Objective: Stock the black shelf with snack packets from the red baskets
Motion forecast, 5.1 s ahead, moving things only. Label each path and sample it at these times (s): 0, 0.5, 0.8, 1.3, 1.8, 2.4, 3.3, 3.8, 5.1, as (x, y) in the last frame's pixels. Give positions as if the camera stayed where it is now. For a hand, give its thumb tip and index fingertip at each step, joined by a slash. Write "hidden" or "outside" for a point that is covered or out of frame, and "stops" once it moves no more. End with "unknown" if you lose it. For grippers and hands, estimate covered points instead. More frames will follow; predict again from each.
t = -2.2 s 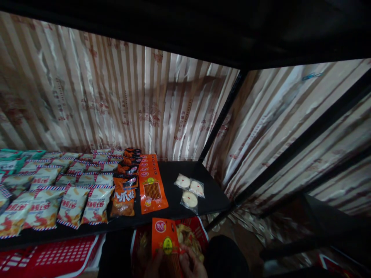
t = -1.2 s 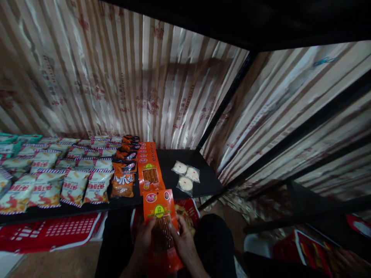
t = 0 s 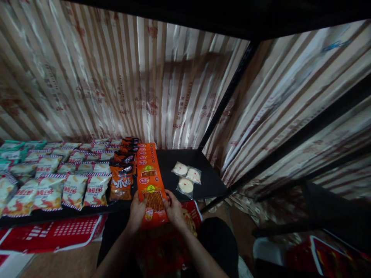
orange spicy-strip snack packet: (153, 201) (152, 192) (152, 186) (151, 181) (152, 178) (151, 180) stops
left hand: (147, 197)/(144, 189) (146, 193)/(145, 187) (146, 189)/(145, 183) (147, 186)/(145, 180) (151, 187)/(149, 177) (157, 172)/(156, 165) (158, 176)/(157, 167) (158, 175)/(156, 168) (168, 249)/(169, 237)
right hand: (165, 200)/(164, 191) (164, 191)/(162, 185) (163, 186)/(161, 181) (162, 180)/(160, 176) (161, 179)/(160, 175) (161, 180)/(160, 176) (162, 186)/(160, 179) (162, 187)/(159, 180) (170, 241)/(170, 236)

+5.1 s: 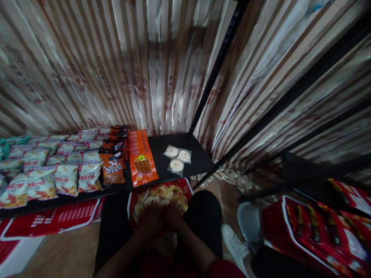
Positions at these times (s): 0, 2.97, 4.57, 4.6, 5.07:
orange spicy-strip snack packet: hidden (160, 217) (166, 217) (166, 217) (164, 210)
left hand: (162, 218)/(164, 209) (163, 224)/(164, 228) (170, 223)/(168, 211) (169, 222)/(168, 211) (161, 209)/(163, 205)
right hand: (165, 212)/(165, 209) (167, 205)/(166, 209) (168, 208)/(164, 218) (168, 209)/(165, 218) (171, 202)/(171, 201)

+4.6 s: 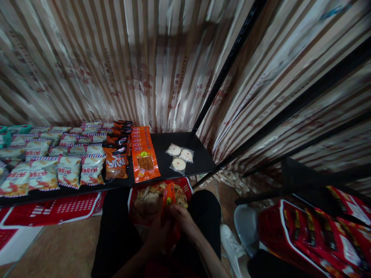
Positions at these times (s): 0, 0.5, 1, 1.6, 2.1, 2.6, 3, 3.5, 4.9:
orange spicy-strip snack packet: (169, 214) (167, 208) (162, 204) (152, 189) (149, 177) (148, 169) stops
left hand: (170, 219)/(169, 208) (164, 206)/(165, 202) (157, 199)/(158, 197) (144, 184)/(139, 177) (142, 175)/(136, 168) (141, 171)/(139, 165) (141, 171)/(139, 165) (148, 169)/(148, 160) (152, 160)/(150, 152)
right hand: (171, 206)/(166, 215) (174, 200)/(173, 198) (171, 199)/(171, 204) (162, 185)/(161, 179) (159, 174)/(159, 165) (158, 167)/(157, 162) (158, 165)/(155, 161) stops

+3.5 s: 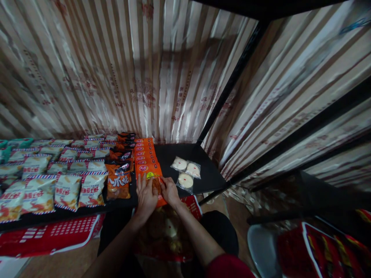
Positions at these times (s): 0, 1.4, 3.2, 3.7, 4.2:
left hand: (153, 188)/(152, 177) (156, 177)/(154, 167) unknown

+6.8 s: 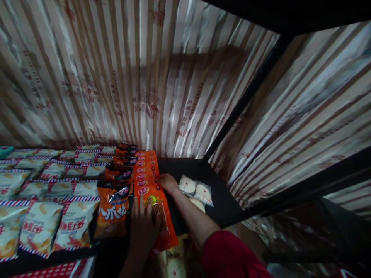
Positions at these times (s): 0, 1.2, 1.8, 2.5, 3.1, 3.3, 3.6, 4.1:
orange spicy-strip snack packet: (155, 215) (152, 212) (152, 211) (152, 212) (150, 210) stops
left hand: (155, 212)/(151, 199) (152, 207)/(149, 194) (153, 208)/(151, 197) (151, 194)/(151, 188) (159, 195)/(157, 184) stops
right hand: (156, 181)/(157, 182) (155, 178)/(158, 181) (156, 176)/(157, 181) (169, 184)/(164, 181) stops

